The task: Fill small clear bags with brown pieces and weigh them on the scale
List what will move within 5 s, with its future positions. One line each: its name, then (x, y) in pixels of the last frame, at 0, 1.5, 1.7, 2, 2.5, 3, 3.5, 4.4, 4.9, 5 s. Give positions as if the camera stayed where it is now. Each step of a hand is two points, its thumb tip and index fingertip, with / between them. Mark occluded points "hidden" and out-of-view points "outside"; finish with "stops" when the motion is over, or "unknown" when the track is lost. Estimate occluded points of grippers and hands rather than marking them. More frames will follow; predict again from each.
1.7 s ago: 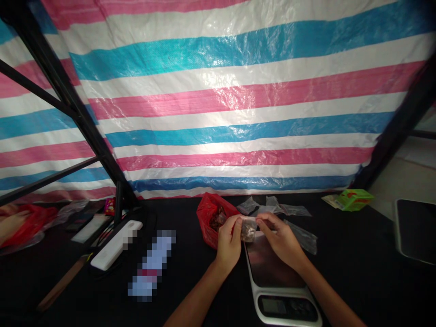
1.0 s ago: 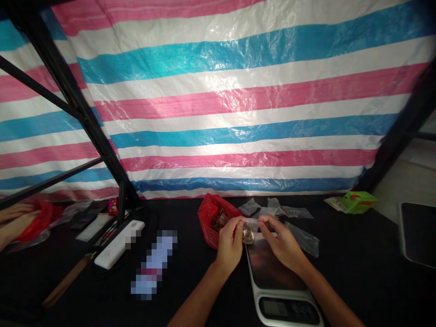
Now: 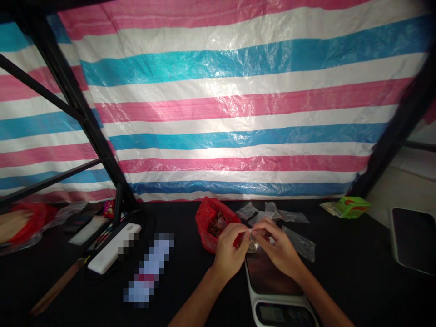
small clear bag of brown pieces: (252, 242) (240, 207) (256, 216) (250, 216) (253, 212) stops
red plastic bag of brown pieces: (214, 223) (214, 220) (213, 221) (213, 220) (213, 221) (220, 224) (222, 228) (219, 222) stops
clear zip bag: hidden hidden hidden hidden (284, 230) (259, 206) (215, 212) (192, 213) (203, 219) (200, 218)
left hand: (248, 234)/(251, 233) (237, 227)/(242, 230) (238, 228)/(243, 232) (238, 227)/(243, 233) (237, 225)/(245, 230) (213, 215)/(214, 209) (220, 217)/(211, 200) (196, 212)/(193, 202) (208, 223)/(203, 210) (207, 221)/(203, 209)
right hand: (253, 231)/(252, 234) (242, 195)/(244, 202) (255, 203)/(259, 211) (249, 202)/(253, 210) (279, 233)/(278, 231) (262, 204)/(263, 199) (216, 204)/(218, 208) (231, 225)/(234, 217) (232, 228)/(217, 219) (231, 227)/(215, 219)

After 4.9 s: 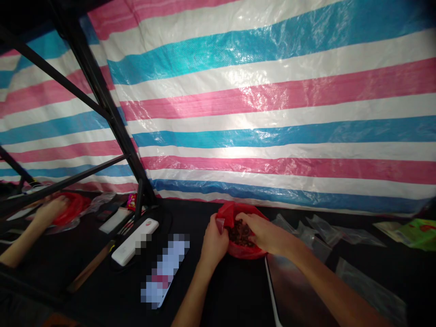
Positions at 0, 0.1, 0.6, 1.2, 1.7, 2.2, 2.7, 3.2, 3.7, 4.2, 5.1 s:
clear zip bag: (220, 223) (216, 222) (217, 222) (216, 222) (215, 221) (217, 223) (217, 222) (218, 220) (228, 223) (234, 227) (231, 230)
small clear scoop cup: hidden hidden hidden hidden hidden (250, 233) (247, 232) (236, 230) (249, 219) (245, 221) (237, 226)
left hand: (225, 229)/(220, 214) (224, 227)/(220, 212) (223, 225)/(218, 212) (222, 224)/(219, 213) (224, 222)/(223, 213) (228, 222)/(226, 214) (227, 223)/(225, 214) (221, 219)/(217, 211) (232, 221)/(225, 204) (238, 228)/(238, 222) (238, 230)/(237, 218)
right hand: (252, 239)/(235, 226) (251, 237)/(234, 226) (257, 233)/(244, 224) (261, 237)/(248, 230) (257, 239)/(247, 234) (253, 239)/(245, 234) (249, 238)/(245, 234) (243, 237)/(240, 235) (251, 224)/(248, 223) (248, 228)/(245, 227) (242, 229)/(229, 224)

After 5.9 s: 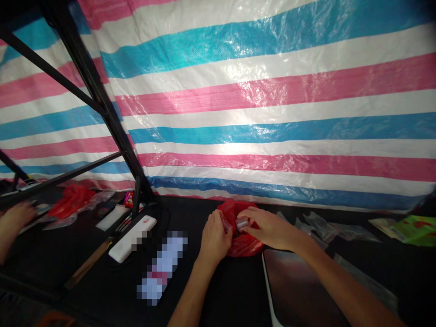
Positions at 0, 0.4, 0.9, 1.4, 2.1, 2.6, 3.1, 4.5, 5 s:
red plastic bag of brown pieces: (241, 232) (241, 231) (235, 217) (240, 230) (241, 235) (241, 236) (244, 238) (244, 238) (238, 237)
clear zip bag: (225, 225) (215, 221) (199, 217) (219, 223) (221, 223) (220, 238) (221, 218) (226, 222) (222, 225)
small clear scoop cup: (242, 223) (251, 224) (247, 209) (250, 225) (247, 230) (238, 228) (244, 213) (248, 213) (241, 238)
left hand: (229, 226)/(226, 219) (217, 220)/(216, 218) (207, 207)/(202, 213) (223, 219)/(222, 216) (230, 220)/(226, 220) (229, 215)/(225, 218) (229, 215)/(224, 208) (235, 220)/(232, 213) (229, 222)/(226, 221)
right hand: (248, 226)/(239, 221) (255, 227)/(249, 223) (252, 215)/(245, 209) (259, 231)/(249, 226) (252, 236)/(242, 229) (240, 234)/(237, 229) (246, 220)/(240, 215) (252, 218)/(241, 218) (248, 245)/(241, 238)

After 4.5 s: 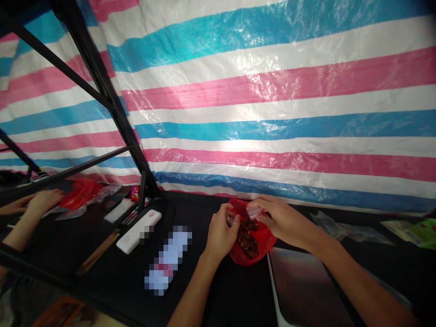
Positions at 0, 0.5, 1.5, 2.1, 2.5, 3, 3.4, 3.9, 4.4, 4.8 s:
red plastic bag of brown pieces: (249, 236) (243, 234) (248, 222) (249, 221) (248, 222) (246, 223) (245, 223) (246, 224) (245, 223) (248, 224)
clear zip bag: (231, 219) (226, 222) (224, 223) (225, 227) (229, 231) (227, 231) (221, 227) (228, 233) (227, 231) (219, 212)
small clear scoop cup: (253, 211) (246, 235) (261, 221) (259, 223) (249, 226) (249, 226) (258, 219) (251, 229) (245, 224) (247, 214)
left hand: (240, 217)/(237, 210) (233, 219)/(230, 217) (227, 217)/(224, 208) (228, 216)/(229, 210) (233, 212)/(230, 209) (229, 209)/(228, 211) (225, 210)/(222, 210) (230, 213)/(230, 213) (228, 210)/(227, 212) (227, 207)/(219, 196)
right hand: (258, 215)/(246, 215) (253, 242)/(246, 235) (267, 223)/(258, 220) (263, 228)/(257, 224) (252, 231)/(248, 227) (253, 229)/(246, 227) (262, 223)/(251, 216) (257, 233)/(248, 227) (249, 229)/(245, 226) (250, 220)/(246, 216)

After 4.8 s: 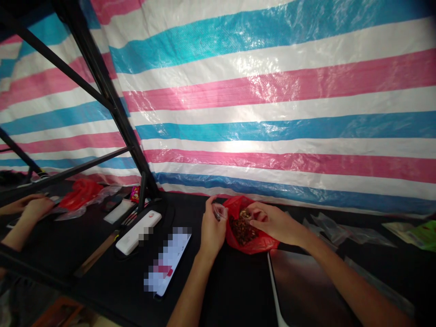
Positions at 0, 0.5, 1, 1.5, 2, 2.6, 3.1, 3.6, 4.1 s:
clear zip bag: (219, 213) (237, 226) (238, 225) (228, 221) (230, 249) (222, 217) (235, 228) (245, 237) (238, 226)
small clear scoop cup: (247, 215) (245, 222) (242, 222) (249, 215) (247, 234) (247, 214) (248, 212) (256, 217) (247, 219)
left hand: (226, 208)/(218, 197) (244, 229)/(244, 222) (247, 229)/(246, 217) (235, 215)/(230, 218) (244, 236)/(237, 233) (232, 212)/(227, 213) (241, 226)/(241, 226) (244, 236)/(249, 232) (247, 226)/(241, 223)
right hand: (249, 221)/(245, 217) (250, 228)/(239, 221) (249, 225)/(232, 217) (253, 220)/(242, 214) (252, 239)/(244, 234) (252, 218)/(247, 211) (253, 218)/(247, 209) (262, 220)/(256, 216) (253, 223)/(245, 218)

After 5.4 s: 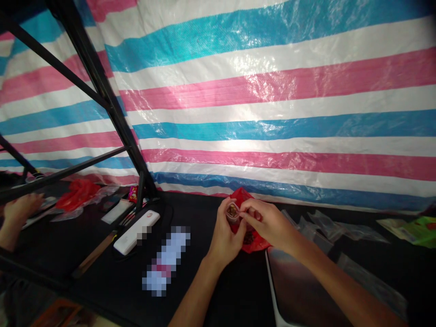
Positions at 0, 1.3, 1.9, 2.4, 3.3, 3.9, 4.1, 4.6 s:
red plastic bag of brown pieces: (248, 223) (248, 223) (243, 215) (239, 213) (236, 223) (233, 222) stops
clear zip bag: (233, 215) (311, 282) (310, 282) (310, 281) (339, 266) (312, 240) (289, 231) (242, 216)
left hand: (243, 221)/(231, 200) (242, 219)/(250, 224) (251, 232)/(256, 230) (250, 230)/(251, 224) (204, 214)/(208, 213) (206, 214)/(210, 210) (206, 214)/(210, 211) (216, 214)/(218, 205)
right hand: (242, 214)/(242, 217) (292, 247)/(286, 242) (321, 235)/(307, 238) (314, 250)/(303, 243) (342, 281)/(335, 250) (321, 229)/(300, 214) (290, 224)/(277, 209) (241, 220)/(238, 209)

